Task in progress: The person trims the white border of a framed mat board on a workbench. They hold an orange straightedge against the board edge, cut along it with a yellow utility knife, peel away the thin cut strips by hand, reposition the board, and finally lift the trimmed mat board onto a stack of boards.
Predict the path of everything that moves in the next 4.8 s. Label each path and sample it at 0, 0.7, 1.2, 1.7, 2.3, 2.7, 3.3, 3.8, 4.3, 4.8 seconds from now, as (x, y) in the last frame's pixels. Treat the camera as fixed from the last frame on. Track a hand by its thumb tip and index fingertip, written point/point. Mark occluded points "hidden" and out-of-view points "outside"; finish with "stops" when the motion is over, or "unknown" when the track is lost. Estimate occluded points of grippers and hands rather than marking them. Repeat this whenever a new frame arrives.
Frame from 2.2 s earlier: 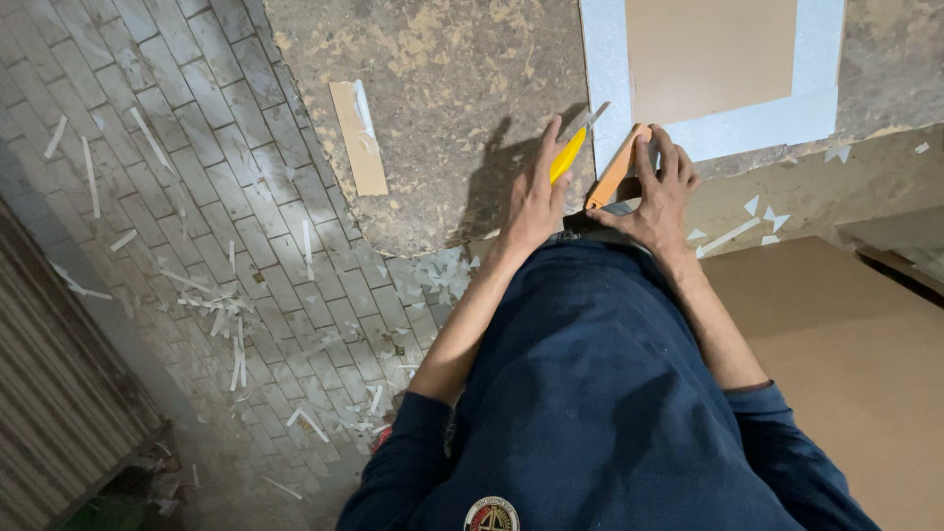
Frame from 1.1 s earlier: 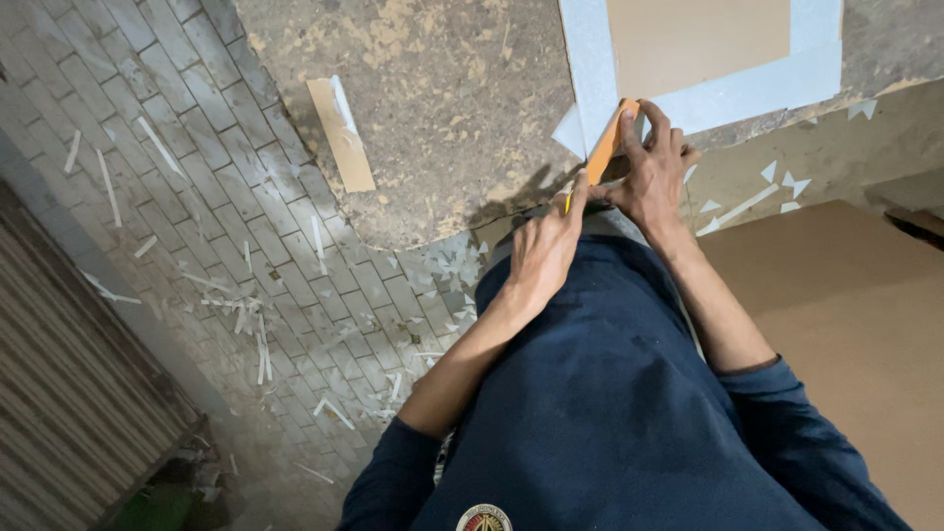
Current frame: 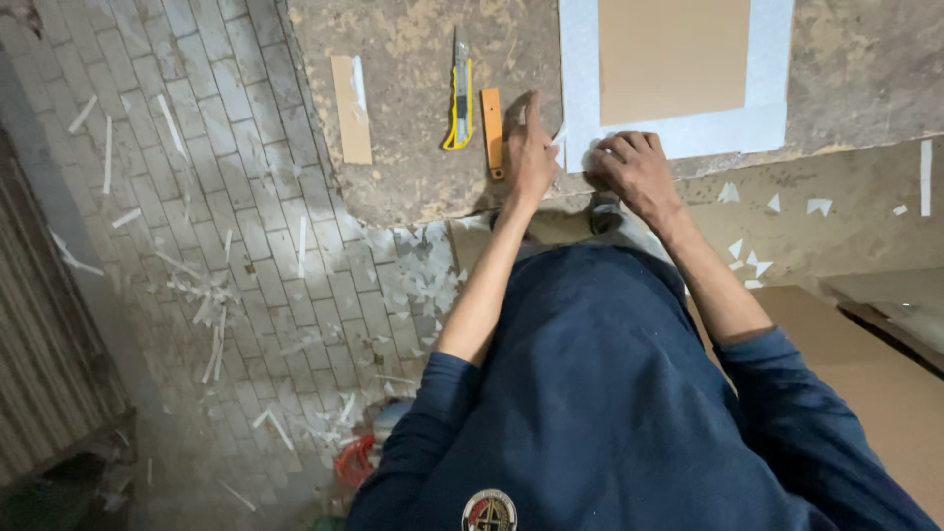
white triangular offcut: (559, 145) (512, 207) (482, 247) hidden hidden hidden hidden hidden hidden hidden
left hand: (556, 144)/(535, 82) (607, 127)/(601, 80) (468, 248)/(476, 212) (365, 139)/(351, 86) (364, 131)/(360, 91) (556, 150)/(598, 139) (558, 157)/(595, 141) (556, 152)/(597, 139) (545, 159)/(591, 144) (533, 180)/(579, 160)
right hand: (584, 168)/(583, 146) (601, 132)/(618, 108) (626, 124)/(637, 117) (637, 125)/(649, 127) stops

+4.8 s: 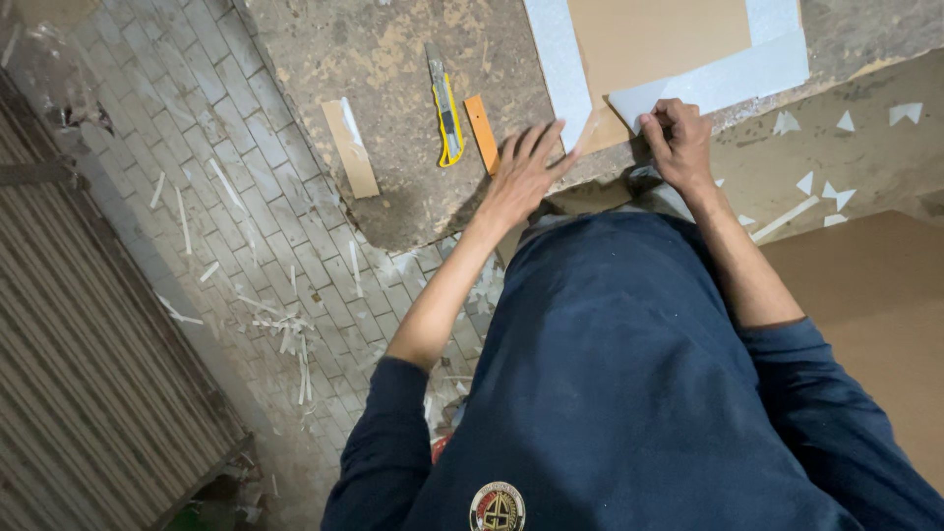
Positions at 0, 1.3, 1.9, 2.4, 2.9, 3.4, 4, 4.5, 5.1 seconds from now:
orange straightedge: (482, 134) (482, 134) (485, 126) (598, 129) (552, 129) (527, 102) (558, 112) (456, 160) (555, 155)
tan mat board with white border: (665, 47) (665, 47) (665, 47) (665, 47) (665, 47) (665, 47) outside outside (713, 20)
left hand: (541, 172)/(584, 142) (553, 180)/(601, 135) (508, 151)/(466, 121) (592, 149)/(578, 114) (555, 140)/(544, 110) (530, 118)/(509, 91) (545, 116)/(522, 90) (453, 167)/(426, 145) (562, 180)/(523, 123)
right hand: (628, 96)/(642, 92) (630, 102)/(641, 96) (594, 177)/(586, 139) (632, 150)/(628, 122) (633, 152)/(626, 123) outside outside (693, 46)/(728, 3) (585, 205)/(638, 100)

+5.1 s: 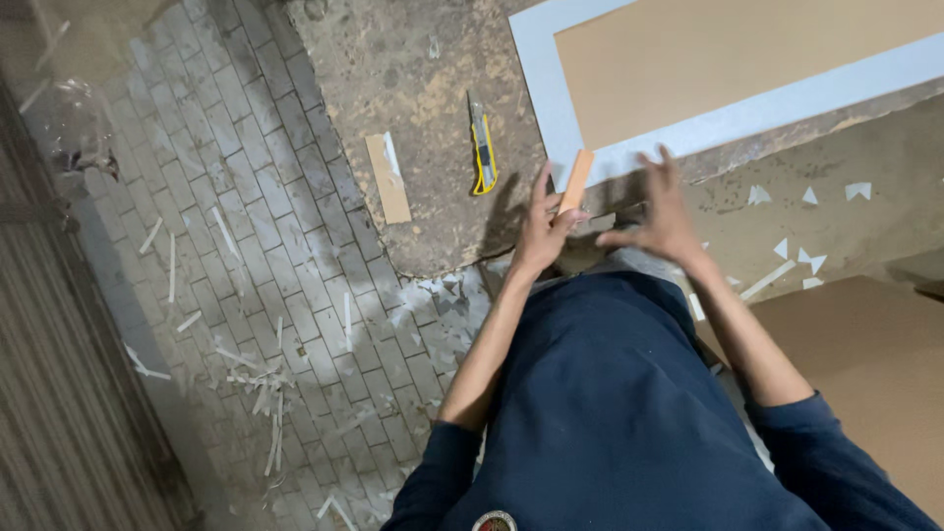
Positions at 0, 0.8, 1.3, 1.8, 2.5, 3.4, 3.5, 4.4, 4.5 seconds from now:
yellow utility knife: (482, 146) (482, 132) (556, 125) (553, 123) (549, 123) (567, 175) (570, 175) (546, 214) (519, 204)
orange straightedge: (575, 184) (613, 187) (580, 184) (573, 180) (569, 180) (584, 181) (584, 180) (579, 186) (572, 188)
left hand: (577, 211)/(544, 163) (504, 159)/(462, 116) (569, 159)/(533, 100) (576, 169)/(537, 107) (575, 166)/(534, 105) (565, 207)/(565, 175) (567, 205)/(567, 174) (536, 233)/(538, 201) (513, 224)/(501, 179)
right hand: (599, 230)/(644, 143) (589, 227)/(629, 133) (555, 225)/(592, 145) (540, 220)/(590, 144) (543, 221)/(586, 143) (561, 225)/(594, 156) (560, 224)/(593, 155) (556, 230)/(594, 152) (546, 231)/(577, 155)

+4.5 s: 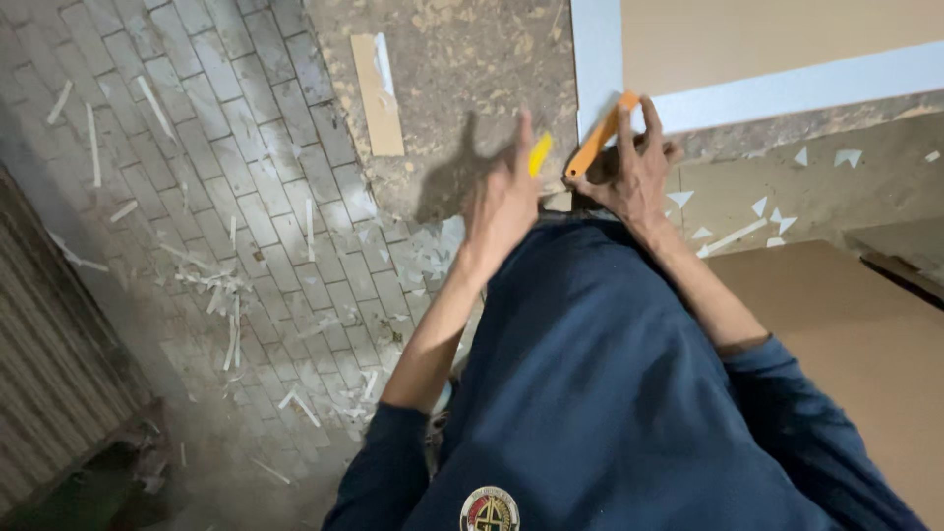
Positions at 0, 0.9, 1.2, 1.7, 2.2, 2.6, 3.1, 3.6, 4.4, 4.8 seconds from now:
yellow utility knife: (540, 155) (472, 82) stops
orange straightedge: (599, 139) (527, 111) stops
white triangular offcut: hidden hidden (604, 127) (536, 212) hidden hidden hidden hidden hidden hidden
left hand: (525, 174)/(520, 119) (582, 129)/(588, 107) (596, 116)/(593, 115) (521, 205)/(518, 192) (401, 139)/(389, 84) (394, 118)/(381, 70) (576, 153)/(596, 110) (577, 143)/(608, 105) (570, 152)/(596, 116) (567, 140)/(595, 100)
right hand: (558, 184)/(613, 99) (613, 166)/(617, 128) (605, 144)/(597, 100) (611, 82)/(615, 71) (611, 84)/(613, 79) stops

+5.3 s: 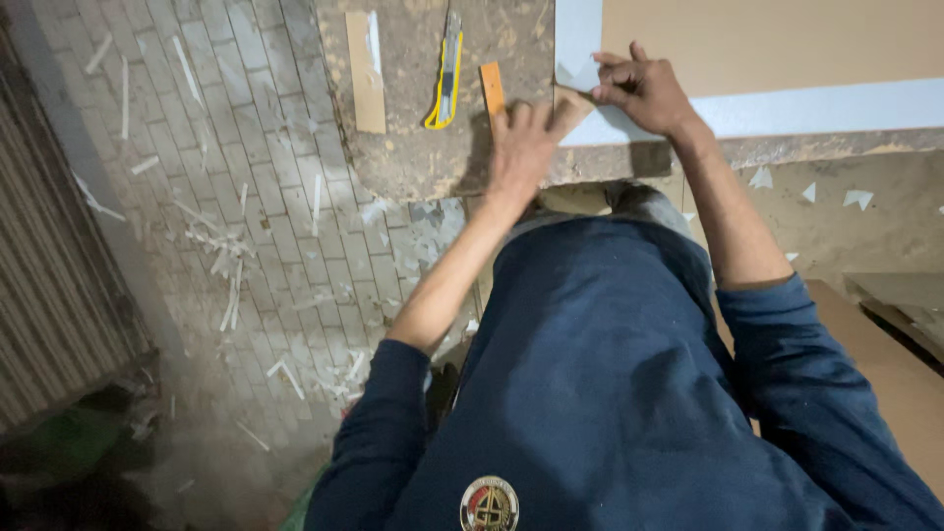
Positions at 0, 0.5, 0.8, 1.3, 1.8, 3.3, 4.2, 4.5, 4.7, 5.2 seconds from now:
orange straightedge: (494, 97) (494, 97) (496, 90) (559, 47) (560, 74) (567, 103) (485, 84) (482, 104) (490, 118) (547, 174)
tan mat board with white border: (760, 52) (760, 52) (760, 52) (760, 52) (760, 52) (760, 52) outside outside outside (709, 16)
left hand: (543, 138)/(570, 100) (522, 127)/(538, 77) (515, 110)/(475, 65) (543, 58)/(561, 33) (535, 102)/(563, 73) (549, 125)/(554, 103) (484, 99)/(477, 87) (484, 113)/(473, 97) (494, 123)/(484, 106) (560, 170)/(544, 110)
right hand: (580, 90)/(581, 88) (570, 91)/(569, 81) (568, 140)/(561, 121) (602, 145)/(598, 120) (601, 143)/(598, 117) (805, 25)/outside outside outside (764, 61)/(777, 28) (596, 191)/(655, 128)

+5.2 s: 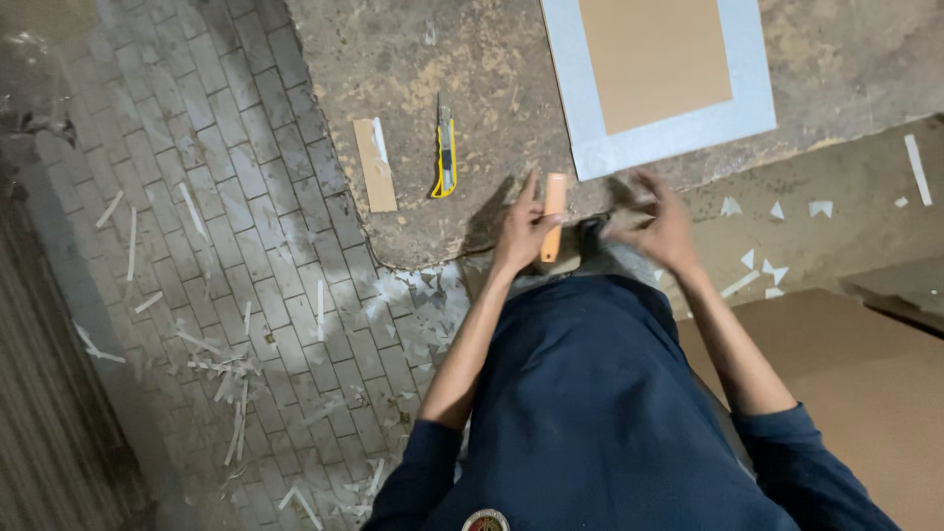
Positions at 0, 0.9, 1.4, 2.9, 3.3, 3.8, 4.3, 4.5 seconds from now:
yellow utility knife: (444, 152) (455, 130) (577, 122) (586, 149) (599, 160) (566, 207) (474, 163) (470, 163)
orange straightedge: (553, 217) (630, 112) (602, 87) (583, 102) (596, 101) (583, 120) (502, 141) (502, 141)
left hand: (561, 216)/(536, 169) (470, 152)/(445, 125) (587, 153)/(571, 115) (578, 176)/(577, 139) (586, 193)/(593, 158) (552, 238)/(558, 200) (507, 176)/(495, 151) (560, 174)/(542, 164)
right hand: (600, 223)/(637, 162) (577, 202)/(640, 101) (559, 198)/(611, 110) (572, 208)/(612, 127) (591, 210)/(610, 132) (573, 218)/(609, 129) (524, 184)/(533, 120) (582, 176)/(595, 136)

